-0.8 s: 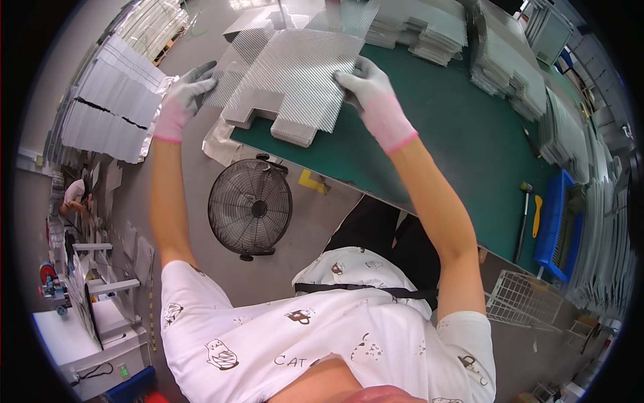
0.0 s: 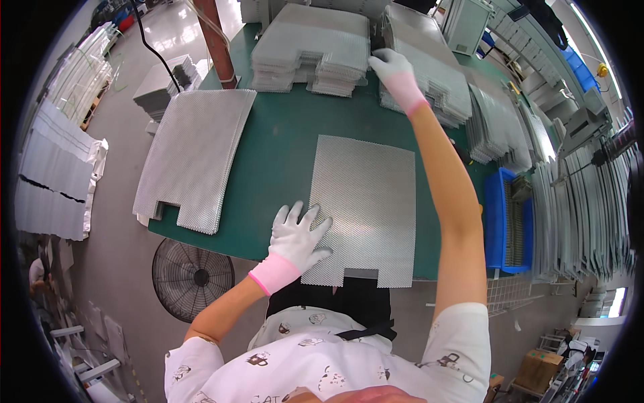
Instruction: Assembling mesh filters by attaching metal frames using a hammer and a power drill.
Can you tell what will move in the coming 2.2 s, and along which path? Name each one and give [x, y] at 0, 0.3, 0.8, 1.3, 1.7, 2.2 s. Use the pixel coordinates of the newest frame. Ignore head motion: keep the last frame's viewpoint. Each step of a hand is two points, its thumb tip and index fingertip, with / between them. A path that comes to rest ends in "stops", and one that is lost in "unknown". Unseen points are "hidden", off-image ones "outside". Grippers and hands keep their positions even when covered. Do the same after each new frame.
notched metal mesh sheet: [314, 34] [314, 34] [306, 34] [293, 37] [308, 27] [328, 43]
left hand: [327, 252]/[327, 222] [325, 249]/[323, 220] [327, 252]/[326, 222] [326, 245]/[325, 216] [322, 217]/[312, 185] [217, 114]/[223, 103]
right hand: [372, 60]/[375, 58] [354, 49]/[367, 40] [354, 55]/[368, 52] [358, 13]/[366, 8] [364, 28]/[361, 15] [404, 63]/[403, 44]

